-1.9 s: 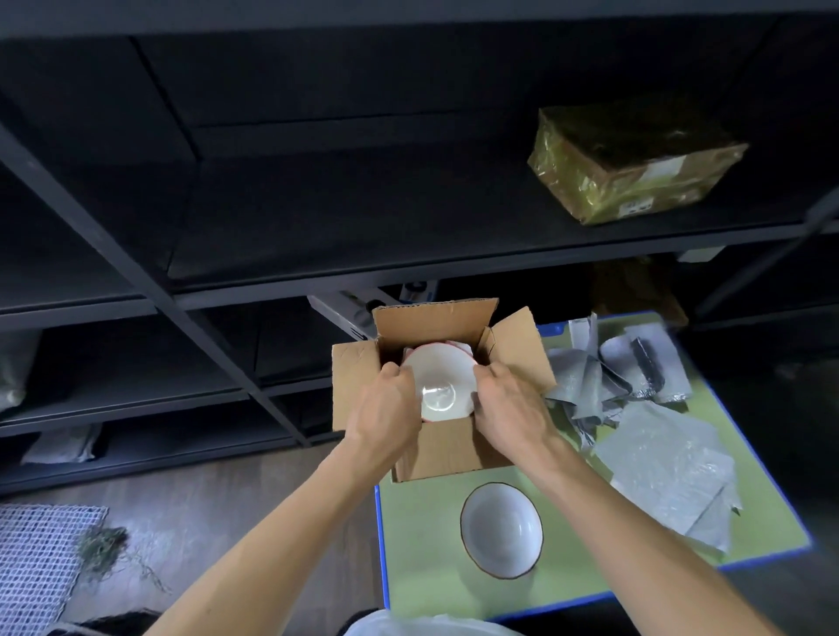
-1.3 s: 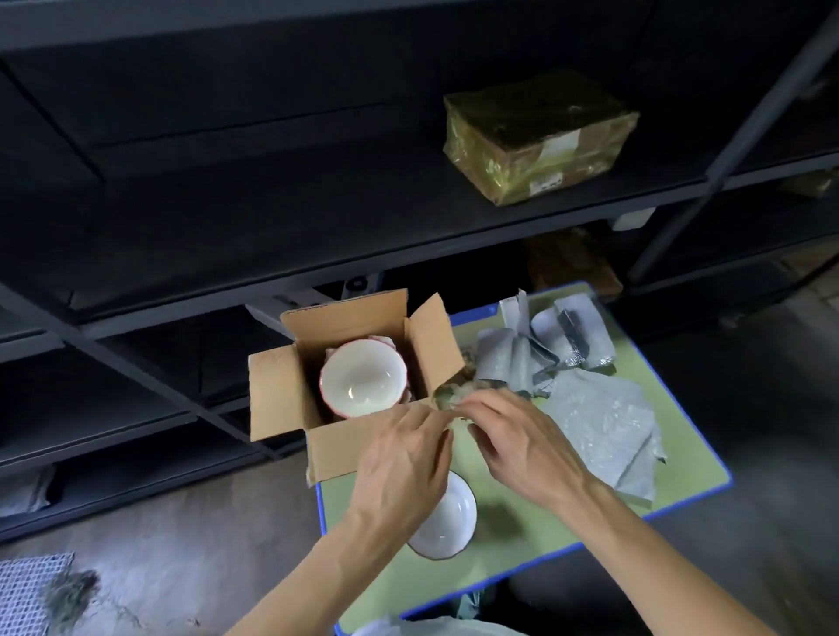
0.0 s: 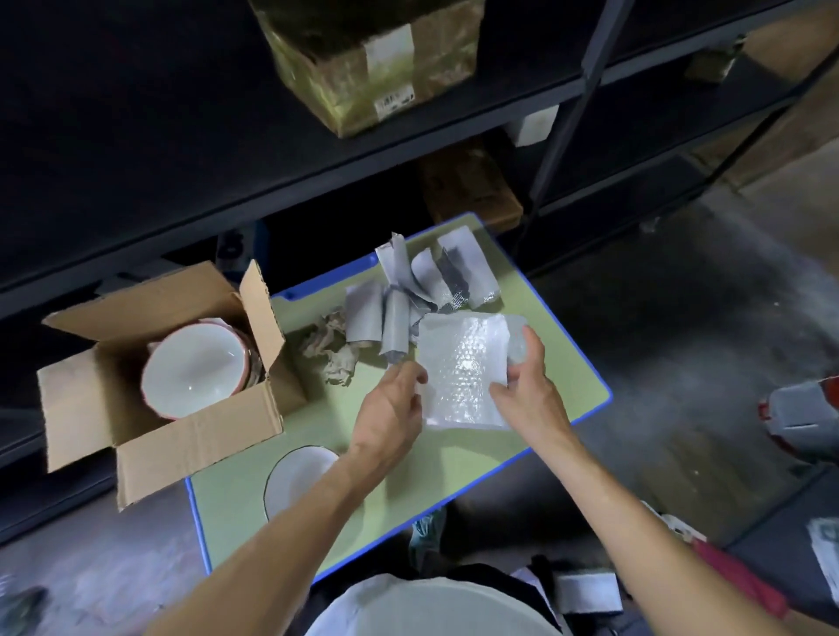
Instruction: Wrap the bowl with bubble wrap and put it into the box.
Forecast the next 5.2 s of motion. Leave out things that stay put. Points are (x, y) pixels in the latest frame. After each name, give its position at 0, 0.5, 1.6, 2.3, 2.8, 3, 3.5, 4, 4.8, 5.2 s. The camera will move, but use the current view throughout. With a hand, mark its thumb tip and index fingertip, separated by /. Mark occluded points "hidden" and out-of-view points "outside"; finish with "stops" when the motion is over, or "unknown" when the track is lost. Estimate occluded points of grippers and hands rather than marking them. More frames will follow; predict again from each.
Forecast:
white bowl with brown rim: (300, 480) (331, 488) (383, 431) (411, 399) (365, 363) (313, 364) (146, 368) (157, 360) (188, 370) (186, 371)
bubble wrap sheet: (464, 370) (388, 395) (404, 368) (423, 341) (356, 431) (339, 421) (201, 421) (194, 405) (149, 343) (146, 343)
left hand: (412, 395)/(422, 379) (324, 457)/(326, 436) (335, 418)/(337, 408) (363, 386)/(369, 388) (317, 357)/(322, 391) (260, 363)/(266, 402) (79, 375)/(112, 402) (99, 365)/(110, 391) (121, 362)/(144, 353) (120, 364)/(142, 340)
right hand: (497, 387)/(520, 332) (443, 393)/(442, 390) (448, 418)/(422, 416) (432, 395)/(418, 378) (397, 356)/(372, 337) (348, 352)/(327, 343) (187, 342)/(193, 369) (201, 351)/(199, 343) (232, 363)/(224, 336) (228, 366)/(217, 322)

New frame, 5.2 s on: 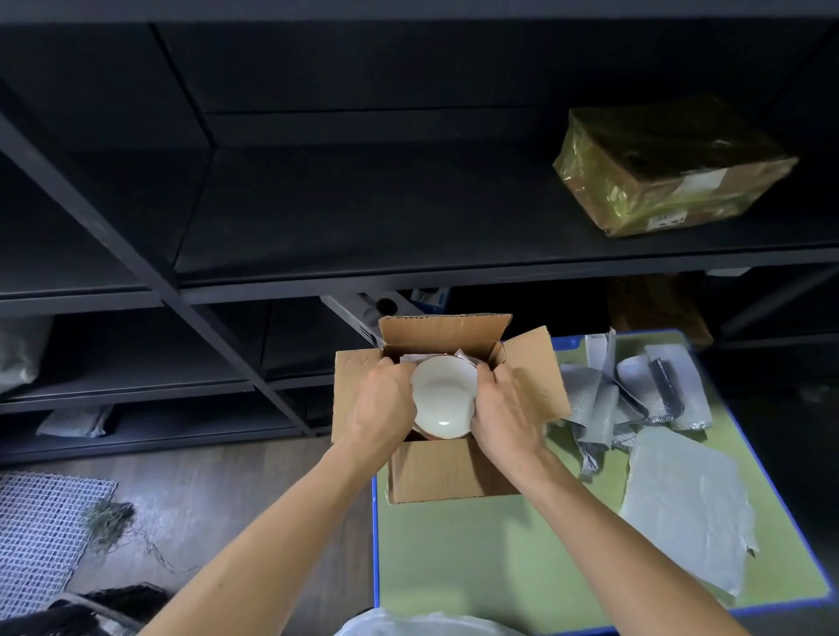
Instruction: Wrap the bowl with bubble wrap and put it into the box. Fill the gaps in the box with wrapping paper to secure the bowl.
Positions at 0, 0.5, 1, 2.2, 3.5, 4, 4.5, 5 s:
bubble wrap sheet: (688, 505) (688, 505) (688, 505) (688, 505) (698, 500) (698, 512) (714, 478) (724, 481)
left hand: (408, 372)/(422, 357) (417, 388)/(424, 353) (415, 391)/(427, 349) (453, 430)/(456, 410) (654, 514)/(644, 479) (663, 504)/(656, 461) (672, 463)/(692, 443) (641, 439)/(678, 423)
right hand: (482, 406)/(481, 363) (489, 405)/(484, 366) (493, 405)/(482, 368) (501, 446)/(491, 420) (716, 546)/(728, 519) (718, 538)/(737, 510) (742, 504)/(757, 472) (795, 501)/(768, 455)

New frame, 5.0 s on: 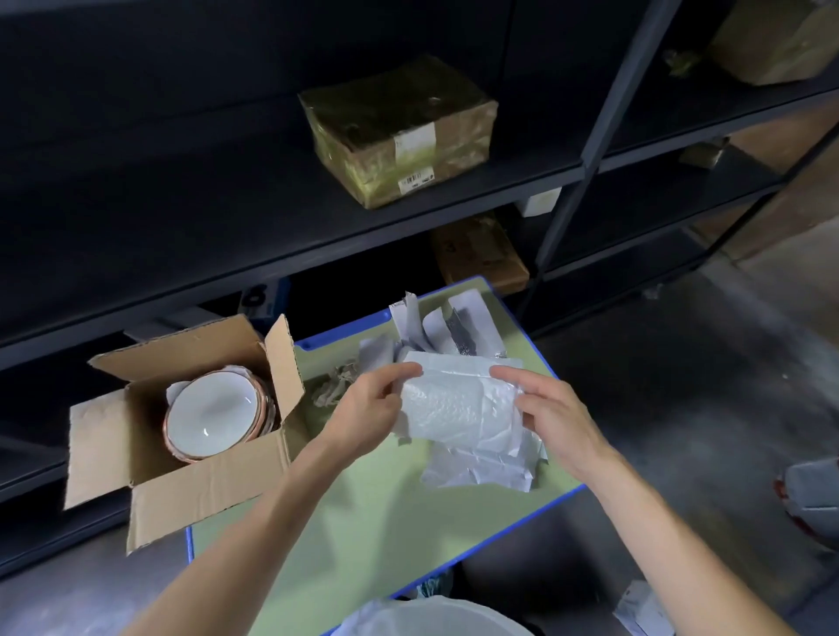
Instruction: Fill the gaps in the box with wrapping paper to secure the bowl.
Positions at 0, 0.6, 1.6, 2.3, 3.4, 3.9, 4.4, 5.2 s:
bubble wrap sheet: (459, 407) (450, 405) (218, 363) (194, 374) (233, 401) (241, 398) (248, 398) (224, 370)
left hand: (388, 394)/(421, 367) (425, 419)/(423, 403) (221, 413)/(230, 406) (236, 408)/(253, 393) (213, 368)/(231, 357) (231, 365)/(246, 355) (237, 377)/(252, 352) (201, 363)/(206, 370)
right hand: (517, 403)/(489, 371) (485, 387)/(509, 401) (272, 328)/(263, 338) (221, 353)/(217, 347) (234, 389)/(237, 380) (259, 413)/(254, 416) (272, 425)/(258, 423) (270, 388)/(254, 390)

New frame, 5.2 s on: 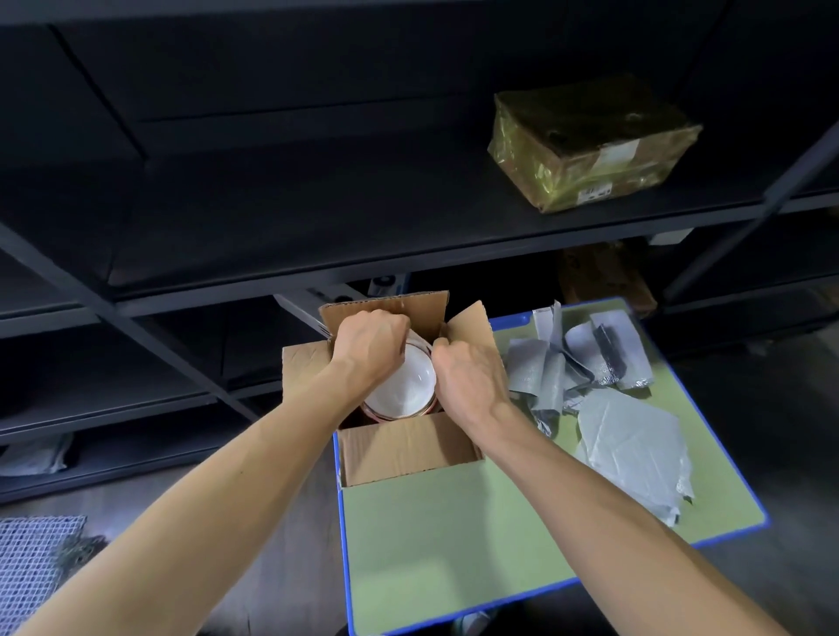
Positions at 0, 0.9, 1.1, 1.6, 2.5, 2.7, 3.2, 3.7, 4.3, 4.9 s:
bubble wrap sheet: (634, 449) (634, 449) (634, 449) (634, 449) (640, 446) (639, 442) (666, 414) (665, 403) (635, 355) (516, 327)
left hand: (396, 331)/(396, 339) (398, 333)/(394, 334) (424, 355)/(426, 365) (563, 418)/(560, 417) (611, 456)/(607, 425) (608, 454)/(606, 423) (626, 446)/(646, 412) (639, 373)/(640, 372) (599, 323)/(594, 332) (441, 329)/(449, 329)
right hand: (461, 367)/(446, 366) (462, 361)/(470, 375) (493, 370)/(485, 363) (566, 403)/(562, 400) (656, 478)/(673, 446) (666, 474)/(671, 440) (700, 434)/(677, 405) (695, 399)/(700, 388) (664, 362)/(655, 373) (562, 336)/(539, 304)

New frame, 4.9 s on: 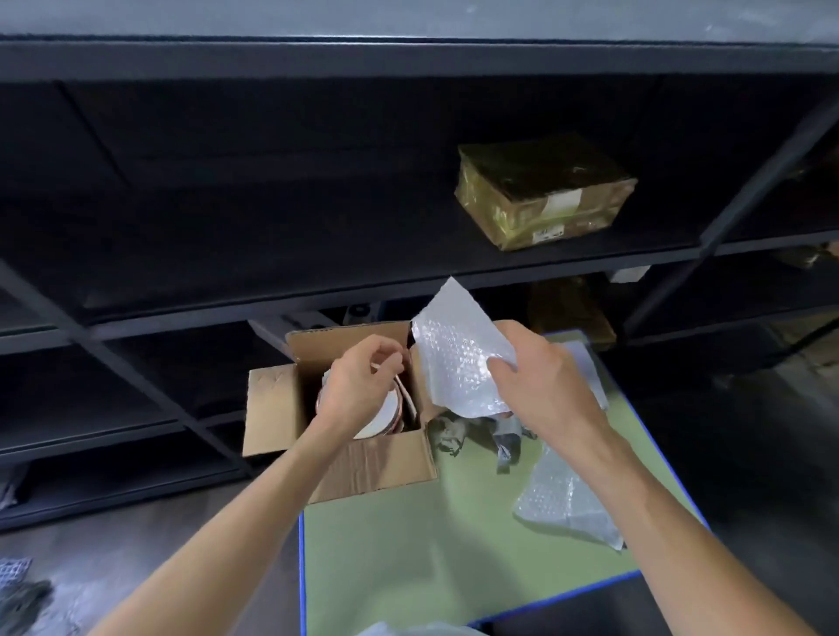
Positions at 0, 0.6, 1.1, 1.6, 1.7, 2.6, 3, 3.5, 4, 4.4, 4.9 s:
bubble wrap sheet: (461, 350) (443, 385) (423, 377) (411, 368) (416, 364) (396, 375) (389, 370) (395, 390) stops
left hand: (398, 352)/(405, 353) (398, 404)/(415, 393) (389, 395)/(401, 389) (390, 389)/(400, 386) (386, 387)/(400, 381) (389, 380)/(397, 371) (386, 390)/(394, 385) (384, 402)/(383, 406) (382, 418)/(382, 422) (370, 423)/(373, 429) (376, 417)/(365, 434)
right hand: (502, 358)/(482, 329) (477, 372)/(445, 352) (462, 366)/(455, 372) (450, 355)/(435, 348) (455, 348)/(434, 338) (418, 376)/(410, 373) (395, 376)/(399, 368) (419, 390)/(401, 369) (421, 395)/(404, 394) (418, 403)/(403, 404) (427, 397)/(401, 381)

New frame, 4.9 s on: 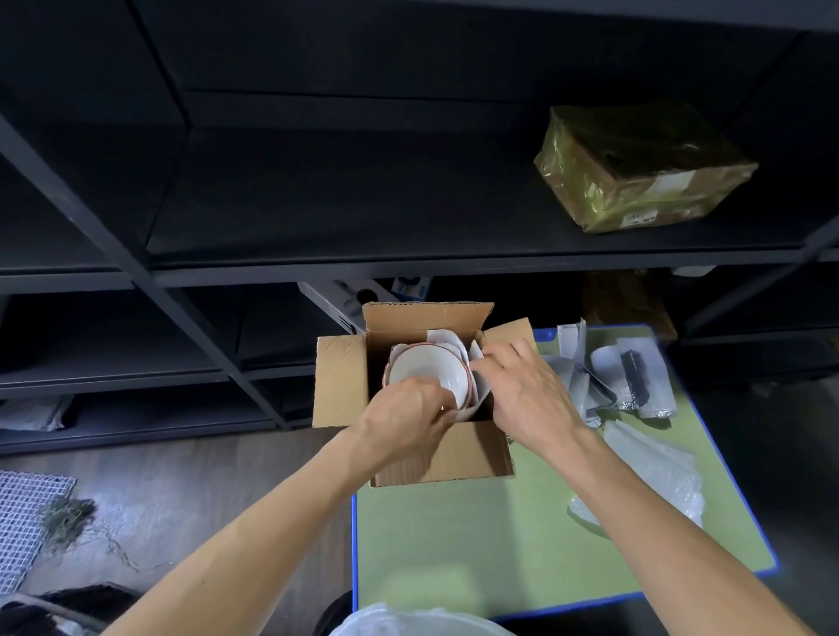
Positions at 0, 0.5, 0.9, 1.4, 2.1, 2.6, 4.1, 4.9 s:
bubble wrap sheet: (477, 378) (468, 373) (471, 372) (466, 406) (469, 379) (474, 375) stops
bubble wrap sheet: (654, 469) (654, 469) (654, 469) (654, 469) (654, 469) (654, 469) (648, 487) (670, 437)
left hand: (453, 403)/(440, 419) (453, 404)/(437, 418) (448, 399)/(431, 410) (423, 332)/(427, 330) (422, 331)/(420, 337) (478, 392)/(470, 409) (605, 476)/(604, 463) (607, 420)/(612, 422)
right hand: (507, 388)/(478, 367) (477, 362)/(471, 357) (479, 356)/(473, 351) (467, 343)/(461, 351) (471, 339)/(468, 343) (541, 393)/(527, 384) (656, 519)/(675, 470) (699, 463)/(693, 453)

